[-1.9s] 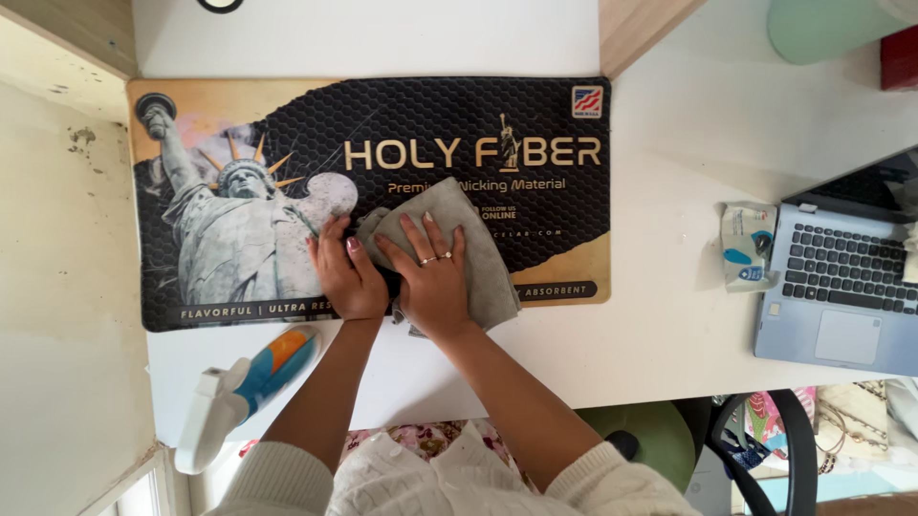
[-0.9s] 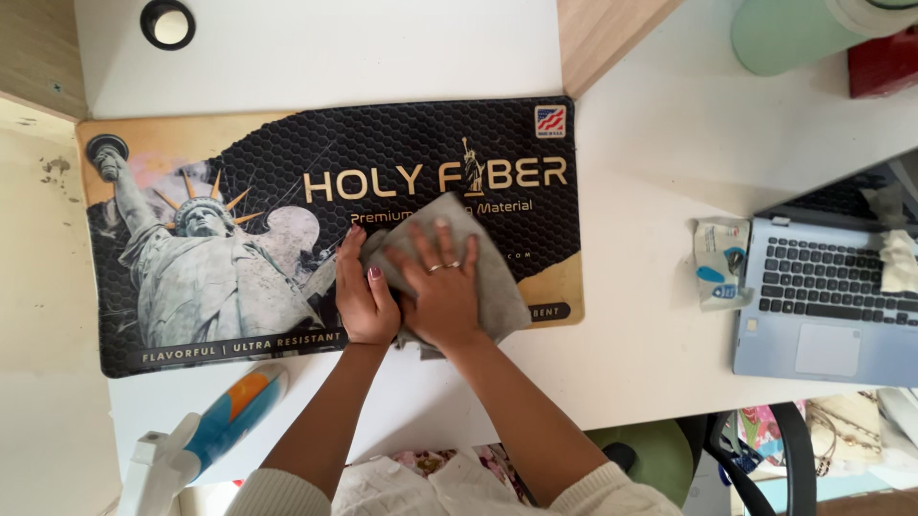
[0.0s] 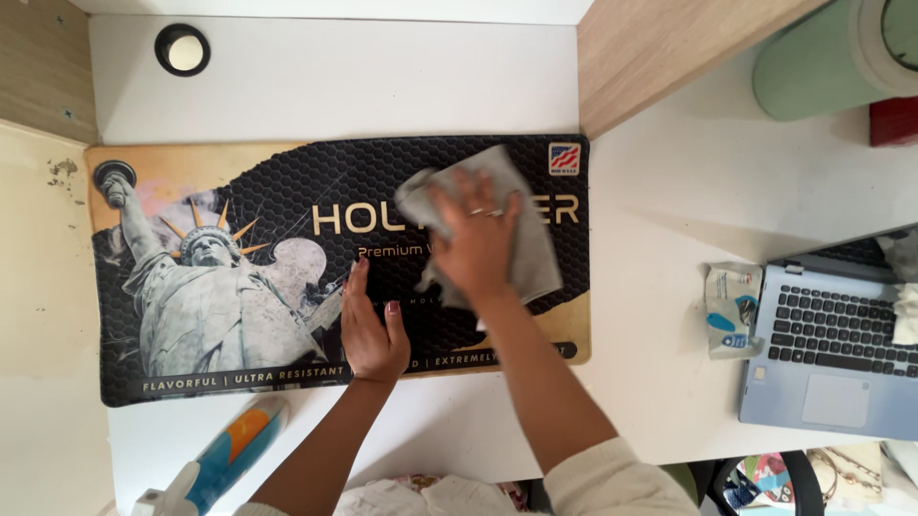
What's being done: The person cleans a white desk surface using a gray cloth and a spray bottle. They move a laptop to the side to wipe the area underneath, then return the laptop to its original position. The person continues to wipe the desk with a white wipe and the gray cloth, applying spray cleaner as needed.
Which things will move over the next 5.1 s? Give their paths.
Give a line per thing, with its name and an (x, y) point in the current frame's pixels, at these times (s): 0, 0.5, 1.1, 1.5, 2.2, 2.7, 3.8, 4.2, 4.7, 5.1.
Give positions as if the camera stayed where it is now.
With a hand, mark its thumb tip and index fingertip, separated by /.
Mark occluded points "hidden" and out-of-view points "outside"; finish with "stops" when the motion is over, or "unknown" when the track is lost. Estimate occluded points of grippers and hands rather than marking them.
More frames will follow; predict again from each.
gray cloth: (488, 232) (540, 239) (483, 230) (515, 223) (406, 209) (508, 210) (553, 311) (486, 367) (418, 434) (441, 436)
left hand: (391, 299)/(362, 264) (392, 296)/(364, 265) (388, 302)/(356, 264) (385, 302)/(355, 265) (390, 303)/(350, 269) (388, 303)/(358, 268) (364, 315)/(354, 282) (376, 406)/(371, 377) (324, 447)/(322, 398) (360, 426)/(344, 385)
right hand: (438, 229)/(430, 184) (500, 226)/(511, 178) (437, 237)/(426, 188) (471, 214)/(472, 165) (343, 227)/(337, 181) (454, 195)/(478, 148) (512, 309)/(524, 266) (482, 373)/(502, 334) (355, 466)/(349, 429) (391, 457)/(391, 422)

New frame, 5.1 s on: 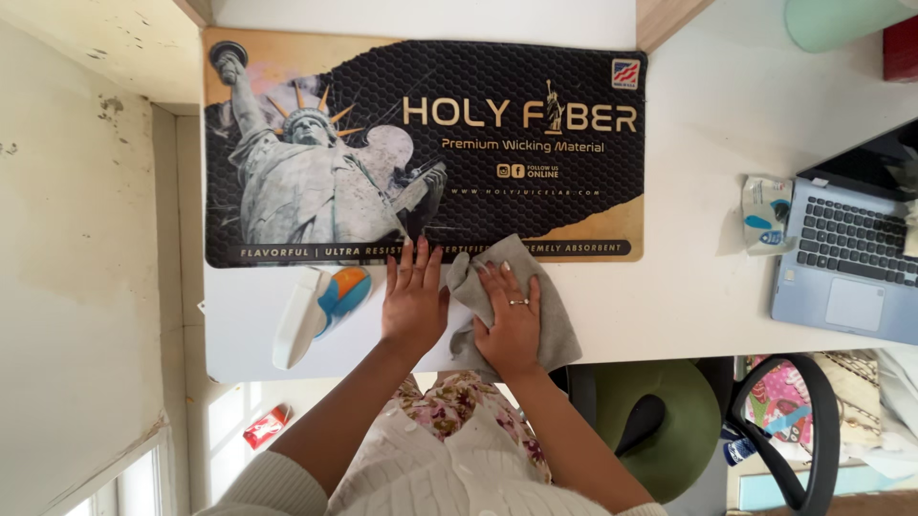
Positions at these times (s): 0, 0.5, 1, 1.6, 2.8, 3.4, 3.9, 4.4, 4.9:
gray cloth: (514, 307) (569, 312) (575, 307) stops
blue spray bottle with white trigger: (327, 305) (327, 305) (327, 305) (399, 289) (740, 285) (747, 273) (736, 277) (744, 324) (744, 324)
left hand: (445, 290)/(434, 248) (454, 299)/(442, 256) (340, 325)/(266, 329) (392, 318)/(372, 269) (673, 282)/(679, 244) (714, 259)/(714, 241) (721, 228)/(724, 235) (770, 214)/(757, 214) (832, 230)/(806, 192)
right hand: (476, 313)/(482, 273) (544, 298)/(566, 264) (405, 305)/(420, 264) (354, 313)/(382, 268) (704, 267)/(750, 264) (710, 259)/(749, 254) (695, 280)/(751, 259) (793, 322)/(803, 319) (843, 306)/(860, 324)

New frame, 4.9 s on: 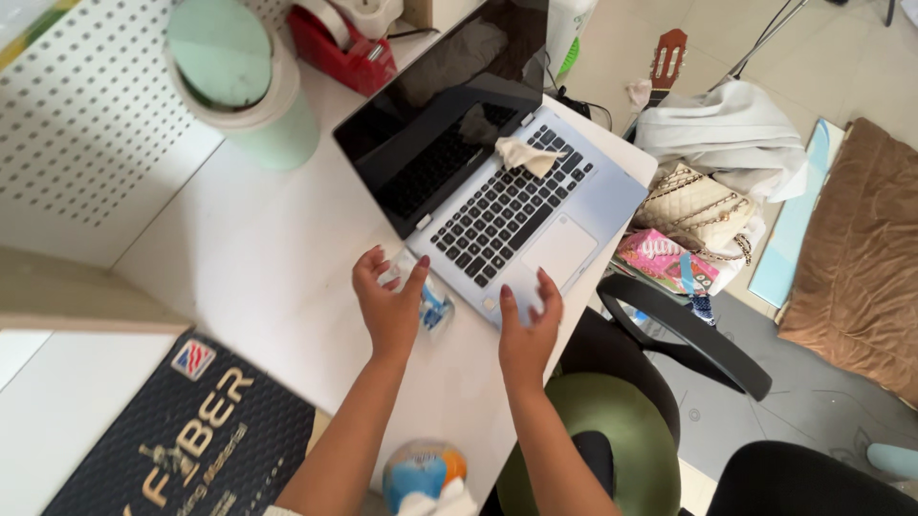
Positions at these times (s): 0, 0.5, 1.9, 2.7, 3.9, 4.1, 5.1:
silver laptop: (502, 193) (498, 187) (425, 215) (255, 354) outside outside (82, 497)
left hand: (423, 263)/(381, 249) (426, 187)/(407, 189) (270, 227)/(270, 218) outside outside outside outside
right hand: (507, 292)/(543, 274) (530, 288)/(574, 290) (515, 326)/(534, 324) outside/(439, 482) outside outside outside

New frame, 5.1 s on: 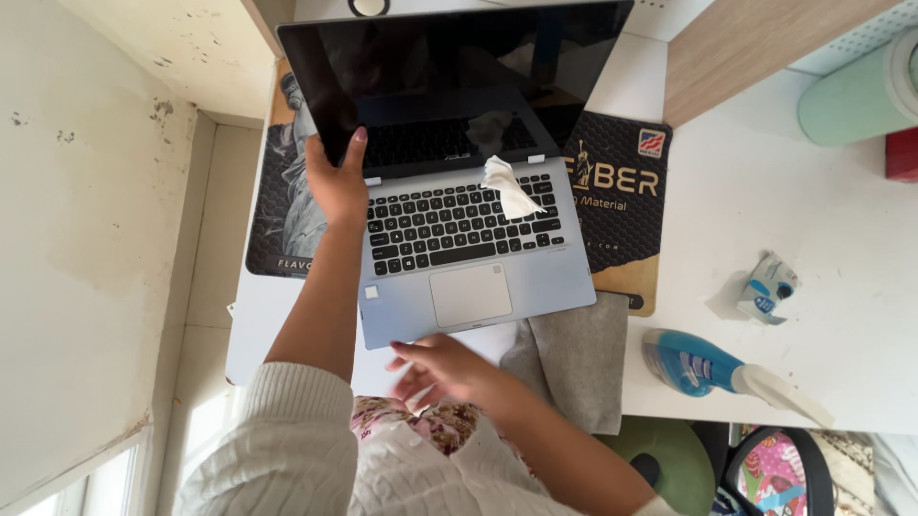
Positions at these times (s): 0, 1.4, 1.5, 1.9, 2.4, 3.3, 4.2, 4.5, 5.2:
silver laptop: (462, 198) (462, 194) (462, 196) (464, 178) (467, 131) (467, 149) (466, 147) (467, 143) (467, 132)
left hand: (363, 133)/(344, 130) (365, 249)/(349, 252) (364, 257)/(358, 264) (348, 230)/(367, 260) (330, 167)/(353, 201) (356, 167)/(351, 198) (399, 271)/(338, 184) (400, 269)/(340, 183) (401, 197)/(321, 176)
right hand: (399, 338)/(396, 362) (609, 270)/(634, 254) (588, 246)/(603, 248) (603, 220)/(583, 240) (589, 214)/(566, 225) (519, 301)/(601, 256) (525, 276)/(574, 252) (526, 276)/(571, 244) (540, 222)/(576, 198)

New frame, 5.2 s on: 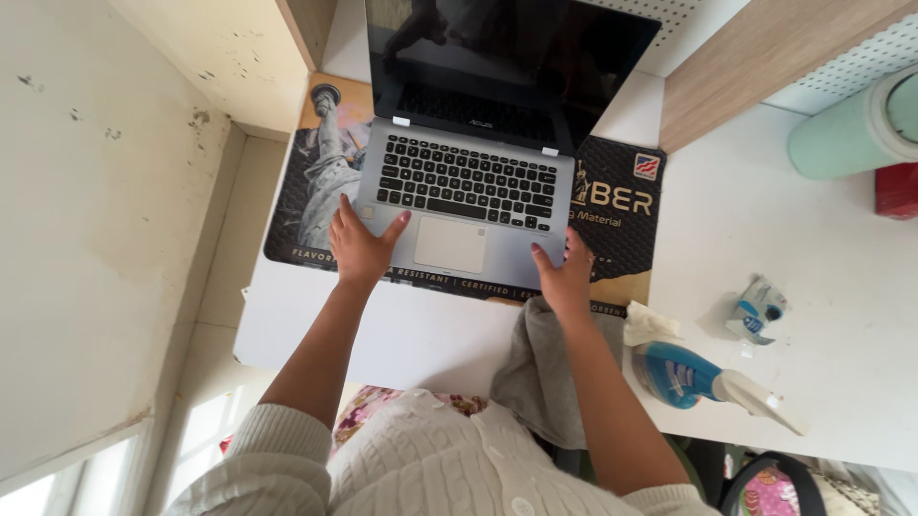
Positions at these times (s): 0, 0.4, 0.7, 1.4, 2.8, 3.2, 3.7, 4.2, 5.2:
silver laptop: (470, 165) (469, 163) (464, 159) (462, 153) (460, 204) stops
left hand: (409, 219)/(339, 197) (371, 78)/(344, 67) outside (353, 16)/(356, 12) (340, 244)/(339, 229) (343, 239)/(341, 219) (349, 239)/(343, 218) (364, 250)/(344, 219) (273, 217)/(260, 220)
right hand: (534, 249)/(569, 229) (602, 154)/(616, 141) (637, 79)/(658, 72) (654, 81)/(642, 81) (556, 252)/(562, 261) (552, 250)/(557, 261) (539, 247)/(559, 260) (532, 254)/(563, 259) (485, 292)/(567, 250)

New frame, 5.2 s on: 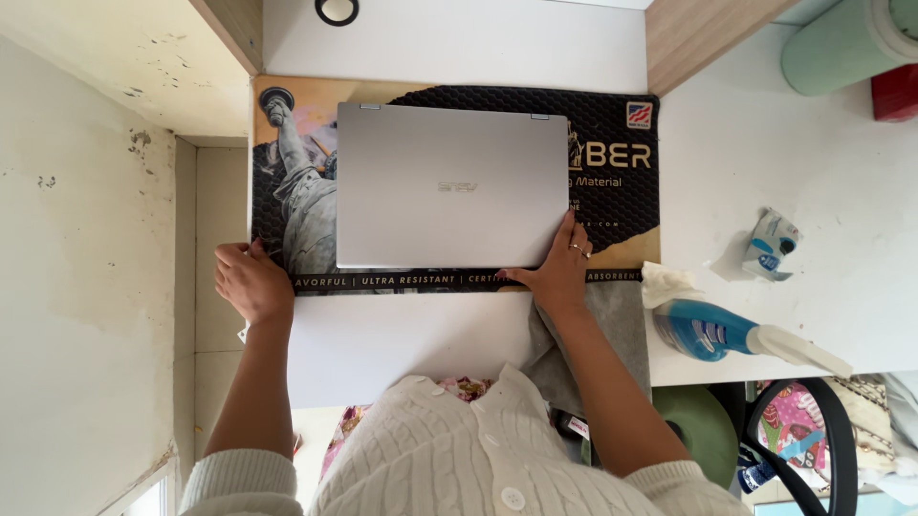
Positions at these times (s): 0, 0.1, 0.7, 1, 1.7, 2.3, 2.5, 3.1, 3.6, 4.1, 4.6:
blue spray bottle with white trigger: (732, 337) (732, 337) (732, 337) (732, 337) (735, 314) (747, 322) (764, 328) (735, 328) (769, 343) (566, 419) (524, 441)
white wipe: (668, 284) (668, 284) (668, 284) (668, 284) (669, 267) (660, 252) (612, 264) (594, 323) (620, 336) (424, 323) (331, 351)
left hand: (257, 242)/(244, 250) (256, 243)/(244, 251) (350, 238)/(308, 223) (514, 267)/(482, 239) (653, 274)/(648, 238) (650, 257)/(632, 252) (600, 259)/(599, 245) (585, 322)/(569, 304) (617, 339)/(593, 306) (422, 331)/(409, 334) (328, 358)/(316, 357)
right hand: (499, 274)/(576, 215) (499, 274)/(576, 214) (528, 268)/(572, 231) (584, 273)/(609, 255) (701, 294)/(779, 326) (723, 309)/(802, 315) (744, 308)/(814, 305) (717, 308)/(776, 299) (750, 315)/(789, 287) (539, 410)/(532, 380) (500, 427)/(505, 401)

